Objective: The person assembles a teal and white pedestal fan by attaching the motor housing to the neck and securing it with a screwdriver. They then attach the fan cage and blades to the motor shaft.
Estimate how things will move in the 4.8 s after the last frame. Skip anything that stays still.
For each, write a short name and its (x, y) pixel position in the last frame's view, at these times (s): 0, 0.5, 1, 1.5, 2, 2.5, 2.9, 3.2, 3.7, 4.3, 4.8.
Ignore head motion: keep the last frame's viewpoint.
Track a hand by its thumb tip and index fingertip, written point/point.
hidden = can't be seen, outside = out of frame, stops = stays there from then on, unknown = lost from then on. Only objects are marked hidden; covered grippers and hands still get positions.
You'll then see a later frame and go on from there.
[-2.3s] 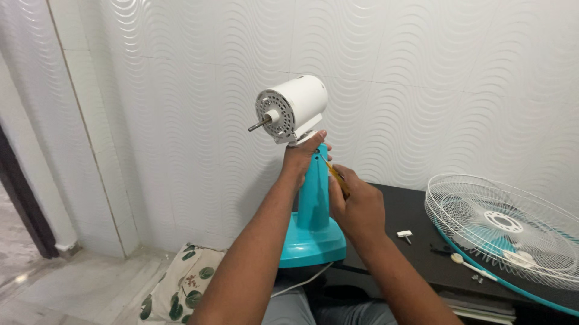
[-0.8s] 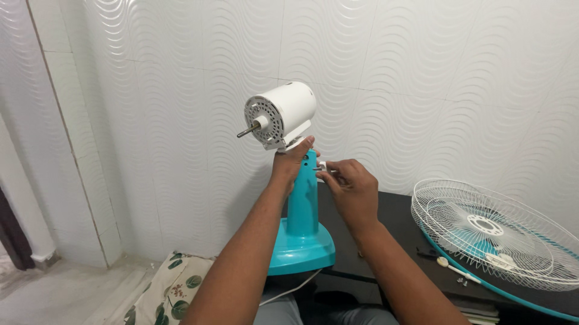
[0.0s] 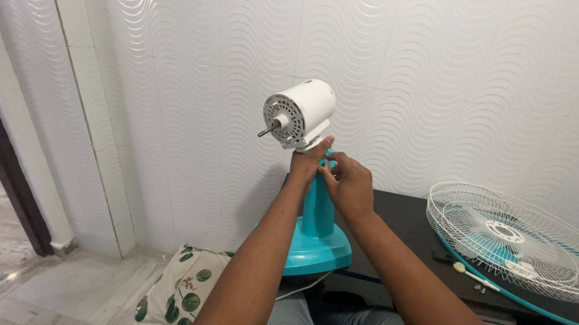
white wing knob bolt: (324, 163) (325, 170) (325, 168) (326, 165) (325, 168) (324, 174) stops
right hand: (321, 169)/(329, 156) (330, 164)/(339, 168) (339, 181)/(338, 169) (325, 164)/(329, 183) (321, 201)/(322, 199) (321, 187)/(326, 167) (331, 164)/(334, 169) (331, 169)/(335, 173) (336, 174)/(329, 191) (331, 177)/(333, 165) (317, 180)/(323, 180)

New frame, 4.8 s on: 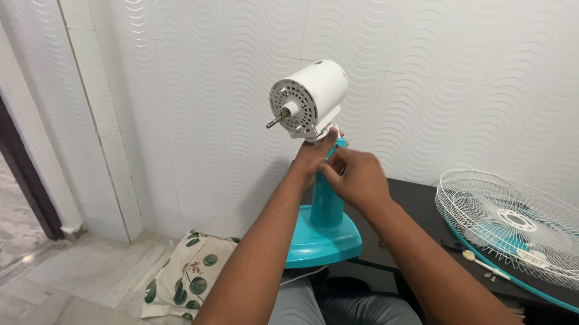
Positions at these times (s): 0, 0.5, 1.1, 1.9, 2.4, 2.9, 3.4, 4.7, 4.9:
left hand: (332, 129)/(338, 136) (336, 128)/(341, 135) (335, 129)/(339, 136) (333, 132)/(340, 137) (327, 134)/(340, 137) (327, 139)/(340, 141) (323, 140)/(338, 141) (324, 139)/(293, 126) (326, 125)/(275, 117)
right hand: (325, 166)/(331, 166) (340, 153)/(339, 167) (332, 152)/(347, 163) (326, 161)/(346, 169) (341, 148)/(334, 177) (346, 160)/(327, 166) (331, 159)/(343, 172) (312, 199)/(336, 179) (306, 208)/(325, 184)

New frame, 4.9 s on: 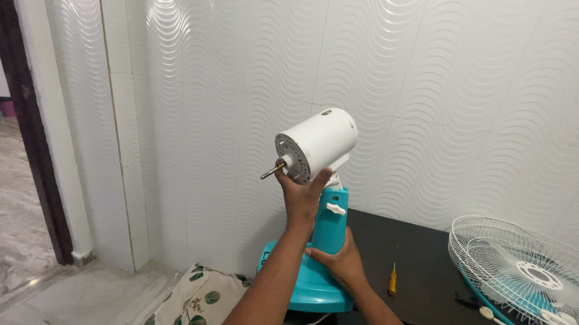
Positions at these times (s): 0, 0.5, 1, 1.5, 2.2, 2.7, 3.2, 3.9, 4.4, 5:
teal and white fan body: (330, 218) (333, 222) (331, 220) (333, 222) (326, 226) (290, 239) (298, 250) (317, 257) (315, 252) (319, 257)
yellow screwdriver: (394, 280) (394, 280) (394, 280) (394, 280) (401, 283) (430, 274) (429, 272) (433, 284) (454, 289) (435, 282)
white wing knob bolt: (336, 209) (336, 209) (336, 209) (336, 209) (334, 218) (335, 250) hidden hidden hidden hidden
left hand: (329, 172)/(283, 160) (305, 185)/(314, 161) (316, 180)/(316, 168) (325, 182)/(342, 191) (337, 176)/(339, 185) (370, 231)/(347, 223) (362, 273)/(350, 229) (372, 288)/(370, 230) (364, 277)/(370, 235) (371, 277)/(369, 235)
right hand: (309, 251)/(329, 227) (313, 258)/(328, 239) (311, 255)/(327, 237) (315, 248)/(328, 231) (380, 289)/(391, 276) (417, 279)/(422, 273) (424, 280)/(417, 277) (417, 284)/(419, 282) (441, 292)/(444, 285) (421, 282)/(426, 279)

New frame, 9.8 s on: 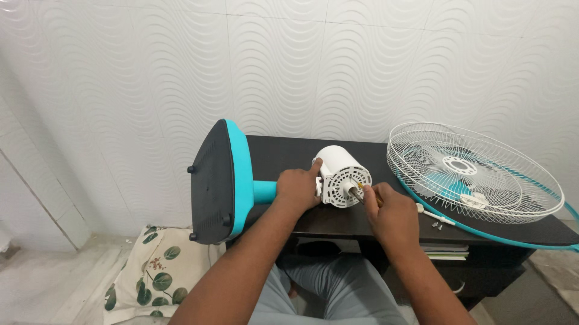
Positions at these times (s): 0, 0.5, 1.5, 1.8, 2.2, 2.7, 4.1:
yellow screwdriver: (365, 189) (366, 187) (370, 189) (368, 189) (371, 189) (381, 180) (358, 170)
right hand: (363, 189)/(371, 192) (365, 190)/(370, 187) (366, 193)/(369, 183) (366, 193)/(370, 184) (368, 190)/(372, 185) (369, 189)/(383, 178) (346, 181)/(361, 183)

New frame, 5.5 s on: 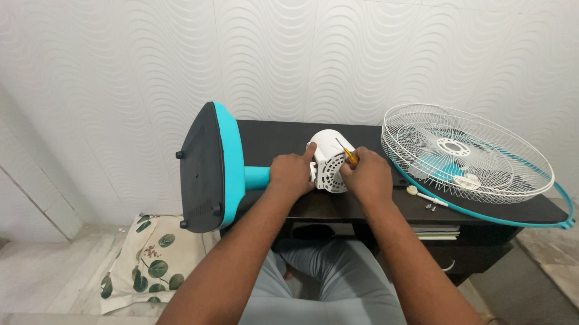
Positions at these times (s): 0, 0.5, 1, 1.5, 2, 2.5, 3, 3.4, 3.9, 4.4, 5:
yellow screwdriver: (348, 154) (348, 156) (345, 156) (345, 154) (346, 154) (348, 154) (350, 156) (351, 156) (369, 177) (364, 174) (362, 175)
right hand: (344, 165)/(353, 161) (344, 162)/(353, 158) (344, 161)/(353, 157) (344, 161)/(353, 160) (344, 161)/(354, 162) (345, 161)/(355, 164) (346, 161)/(355, 165) (347, 163)/(357, 166) (363, 179)/(370, 173) (357, 175)/(364, 167) (356, 175)/(364, 171)

